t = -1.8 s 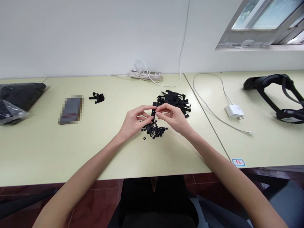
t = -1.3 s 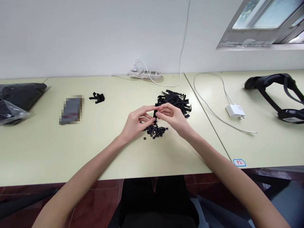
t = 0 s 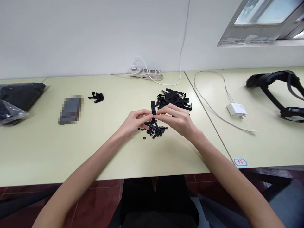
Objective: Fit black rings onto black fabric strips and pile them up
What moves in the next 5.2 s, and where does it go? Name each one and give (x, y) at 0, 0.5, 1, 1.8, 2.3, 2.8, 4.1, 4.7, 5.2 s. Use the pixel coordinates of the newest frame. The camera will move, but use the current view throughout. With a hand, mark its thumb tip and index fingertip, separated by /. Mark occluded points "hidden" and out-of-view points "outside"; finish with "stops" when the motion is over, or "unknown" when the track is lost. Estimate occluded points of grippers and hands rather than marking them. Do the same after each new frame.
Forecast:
black fabric strip: (153, 110) (149, 109) (150, 110) (152, 110) (152, 111) (155, 108) (151, 119) (151, 111) (151, 112)
left hand: (155, 115)/(154, 119) (151, 111)/(149, 114) (151, 113)/(150, 115) (153, 115)/(153, 117) (155, 115)/(154, 117) (155, 115)/(154, 118) (154, 114)/(155, 116) (151, 112)/(152, 112) (149, 109)/(151, 103)
right hand: (158, 116)/(152, 120) (156, 123)/(154, 126) (156, 125)/(156, 128) (155, 115)/(155, 116) (153, 114)/(156, 113) (152, 116)/(156, 116) (154, 112)/(155, 114) (156, 109)/(158, 113) (155, 113)/(154, 112)

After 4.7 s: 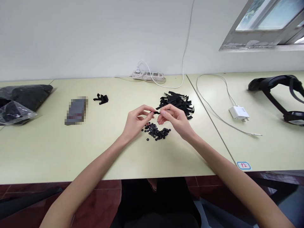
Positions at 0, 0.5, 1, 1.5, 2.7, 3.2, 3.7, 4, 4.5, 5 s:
black fabric strip: (156, 113) (156, 114) (158, 115) (106, 92) (109, 96) stops
black fabric strip: hidden hidden hidden hidden (167, 110) (155, 114) (155, 116) (148, 112) (150, 112) (151, 114)
left hand: (155, 114)/(156, 114) (153, 111)/(155, 105) (156, 116)/(153, 113) (106, 95)/(102, 93) (150, 110)/(151, 108) (152, 109)/(149, 112) (156, 117)/(157, 116) (151, 111)/(150, 114) (151, 112)/(151, 112) (153, 112)/(151, 114)
right hand: (160, 111)/(161, 115) (159, 115)/(158, 114) (163, 112)/(160, 110) (177, 108)/(173, 105) (166, 108)/(165, 107) (161, 112)/(160, 112) (160, 116)/(158, 115) (164, 117)/(160, 118) (161, 122)/(160, 124) (158, 118)/(161, 118)

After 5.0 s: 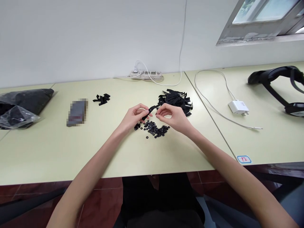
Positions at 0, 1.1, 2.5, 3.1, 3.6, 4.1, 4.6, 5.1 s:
black fabric strip: (149, 112) (155, 115) (147, 109) (149, 110) (149, 111) (149, 111) (151, 112) (153, 113)
left hand: (151, 110)/(149, 112) (156, 115)/(155, 116) (149, 108)/(146, 110) (151, 110)/(148, 111) (150, 110)/(149, 111) (150, 110)/(149, 111) (152, 111)/(151, 112) (153, 112)/(152, 113)
right hand: (156, 116)/(158, 116) (156, 115)/(156, 116) (157, 123)/(155, 126) (158, 125)/(157, 127) (154, 125)/(152, 125) (157, 122)/(155, 123) (156, 121)/(158, 124) (157, 118)/(156, 120)

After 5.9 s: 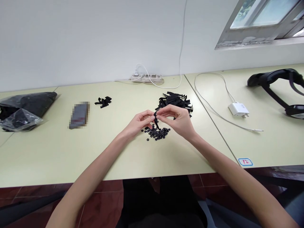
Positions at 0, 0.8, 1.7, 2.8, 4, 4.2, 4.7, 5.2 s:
black fabric strip: (156, 120) (156, 117) (156, 117) (153, 111) (155, 117) (154, 116) (156, 117) (152, 116)

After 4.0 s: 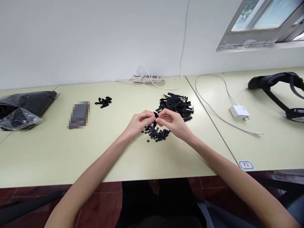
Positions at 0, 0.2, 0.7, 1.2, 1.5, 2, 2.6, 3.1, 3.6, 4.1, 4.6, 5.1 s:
black fabric strip: (156, 118) (155, 117) (157, 118) (153, 117) (155, 117) (158, 119) (151, 112) (102, 93) (97, 105) stops
black fabric strip: hidden hidden hidden hidden hidden hidden hidden hidden hidden (171, 104) (154, 116) (151, 112)
left hand: (158, 117)/(156, 122) (157, 115)/(155, 120) (157, 117)/(156, 119) (154, 113)/(152, 119) (155, 114)/(153, 121) (160, 120)/(159, 118) (152, 112)/(150, 114) (109, 96)/(103, 91) (114, 104)/(109, 97) (139, 109)/(143, 107) (155, 117)/(153, 113) (148, 109)/(148, 110)
right hand: (154, 119)/(160, 121) (157, 115)/(158, 121) (157, 116)/(159, 121) (156, 120)/(155, 119) (158, 118)/(156, 121) (159, 114)/(159, 116) (159, 121)/(156, 121) (159, 123)/(157, 126) (173, 112)/(170, 110) (172, 105)/(171, 106) (157, 120)/(158, 117) (160, 122)/(158, 123)

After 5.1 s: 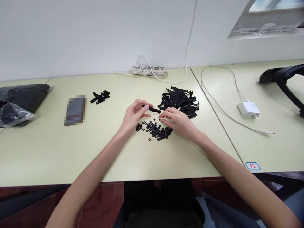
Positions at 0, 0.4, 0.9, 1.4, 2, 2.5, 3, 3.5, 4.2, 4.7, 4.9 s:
black fabric strip: (152, 109) (150, 108) (153, 113) (155, 117) (156, 117) (158, 118) (159, 118) (154, 114) (156, 115) (159, 116) (158, 115)
left hand: (149, 106)/(149, 107) (150, 107)/(147, 105) (154, 108)/(152, 106) (158, 114)/(154, 110) (160, 115)/(158, 114) (160, 115)/(158, 114) (161, 117)/(159, 115) (155, 112)/(152, 113) (156, 113)/(153, 114) (159, 115)/(158, 115) (160, 116)/(158, 117)
right hand: (161, 120)/(159, 121) (157, 123)/(155, 124) (159, 118)/(158, 118) (158, 118)/(159, 115) (158, 119)/(158, 118) (160, 116)/(161, 115) (159, 115)/(160, 116) (159, 119)/(158, 120) (160, 123)/(161, 125) (160, 116)/(160, 114) (160, 117)/(160, 115)

